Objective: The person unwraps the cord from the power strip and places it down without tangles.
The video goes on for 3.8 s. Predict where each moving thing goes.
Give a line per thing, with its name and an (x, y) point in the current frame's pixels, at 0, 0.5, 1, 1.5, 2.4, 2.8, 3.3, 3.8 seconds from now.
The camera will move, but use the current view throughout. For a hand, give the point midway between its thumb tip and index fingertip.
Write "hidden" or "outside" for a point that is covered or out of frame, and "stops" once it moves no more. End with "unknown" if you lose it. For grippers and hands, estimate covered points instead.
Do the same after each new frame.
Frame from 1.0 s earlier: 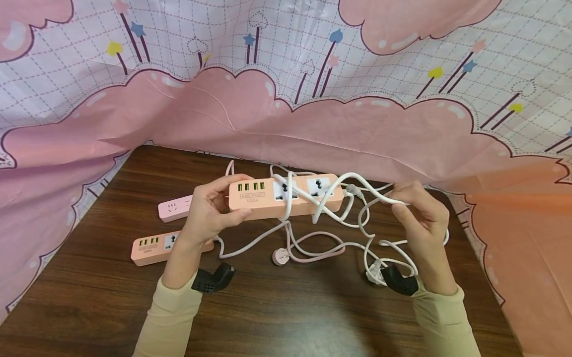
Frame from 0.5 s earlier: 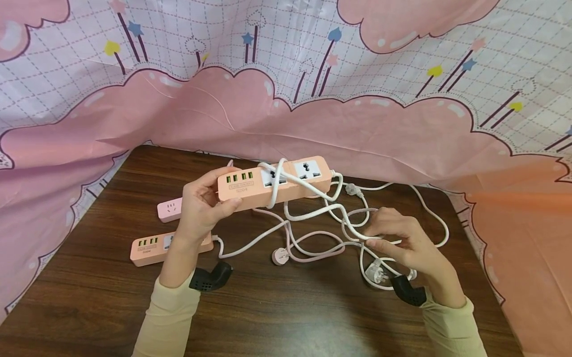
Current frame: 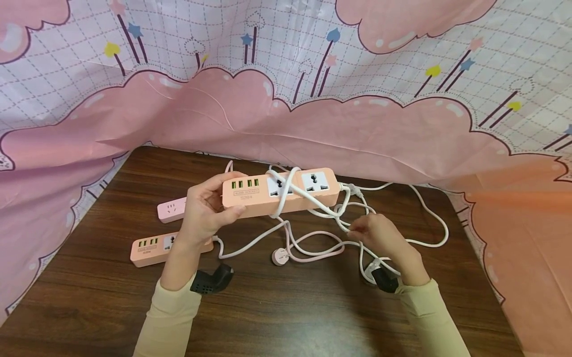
peach power strip with white cord: (281, 191) (293, 202) (289, 202) (288, 203) (278, 194) (278, 198) (222, 167) (168, 186)
left hand: (249, 193) (262, 200) (258, 199) (256, 200) (245, 193) (247, 196) (196, 174) (146, 189)
right hand: (351, 234) (337, 219) (345, 213) (362, 189) (346, 239) (388, 189) (437, 202) (430, 228)

